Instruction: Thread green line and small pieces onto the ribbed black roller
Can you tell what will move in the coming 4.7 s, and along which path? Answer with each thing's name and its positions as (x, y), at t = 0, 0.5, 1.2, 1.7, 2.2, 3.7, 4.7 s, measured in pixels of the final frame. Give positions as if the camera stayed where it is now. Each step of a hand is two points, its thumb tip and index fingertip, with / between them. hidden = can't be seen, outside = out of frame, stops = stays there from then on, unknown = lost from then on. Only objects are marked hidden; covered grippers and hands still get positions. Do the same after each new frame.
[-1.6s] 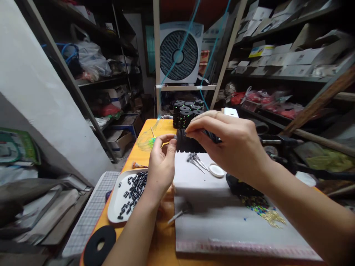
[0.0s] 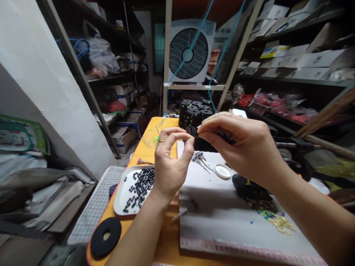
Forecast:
tiny yellow bead pin: hidden (198, 140) (208, 143) (224, 157) (268, 192) (268, 199) hidden
left hand: (193, 140)/(195, 140) (198, 142)/(201, 143) (200, 146)/(208, 146) (221, 159)/(224, 160) (254, 189)/(272, 197) (251, 193)/(271, 197) (267, 197)/(274, 192)
right hand: (204, 133)/(200, 135) (206, 140)/(200, 141) (215, 144)/(210, 145) (227, 158)/(225, 158) (262, 191)/(261, 193) (272, 196)/(264, 207) (264, 191)/(255, 199)

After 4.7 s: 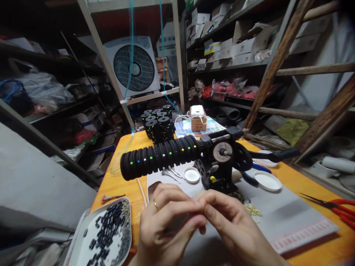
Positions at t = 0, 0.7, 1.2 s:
left hand: (202, 215)/(204, 208) (125, 183)/(135, 185) (139, 190)/(142, 189)
right hand: (202, 205)/(198, 218) (197, 206)/(191, 203) (196, 213)/(190, 210)

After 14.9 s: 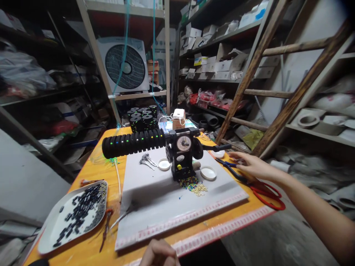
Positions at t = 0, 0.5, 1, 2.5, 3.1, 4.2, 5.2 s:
blue-handled pliers: (236, 169) (224, 165) stops
right hand: (231, 161)/(228, 156) (231, 175)/(224, 168) (165, 254)/(129, 245) (106, 145)/(103, 148) (101, 144)/(101, 149) (112, 153)/(108, 156) (100, 141)/(101, 147)

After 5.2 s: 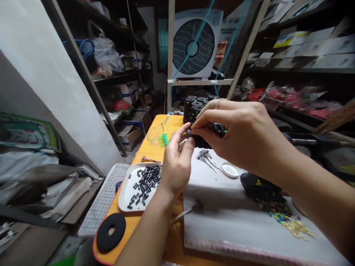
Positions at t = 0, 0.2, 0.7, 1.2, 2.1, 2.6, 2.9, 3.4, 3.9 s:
wooden stick with green line pieces: (164, 139) (164, 139) (164, 139) (164, 139) (165, 139) (203, 168) (298, 233) (287, 198) (297, 166)
small metal tool with dark gray head: (187, 211) (187, 211) (189, 214) (191, 206) (156, 230) (156, 230) (156, 230) (156, 230) hidden
left hand: (195, 136)/(195, 121) (194, 135)/(197, 122) (166, 131)/(166, 115) (137, 211)/(138, 213) (136, 219)/(143, 222) (162, 182)/(183, 170) (195, 192)/(201, 180) (193, 183)/(197, 172) (178, 183)/(191, 175)
right hand: (198, 125)/(195, 132) (198, 125)/(195, 134) (208, 198)/(194, 203) (205, 203)/(204, 213) (164, 152)/(167, 146) (228, 203)/(210, 189) (276, 231)/(250, 218) (255, 197)/(235, 194) (249, 200)/(235, 196)

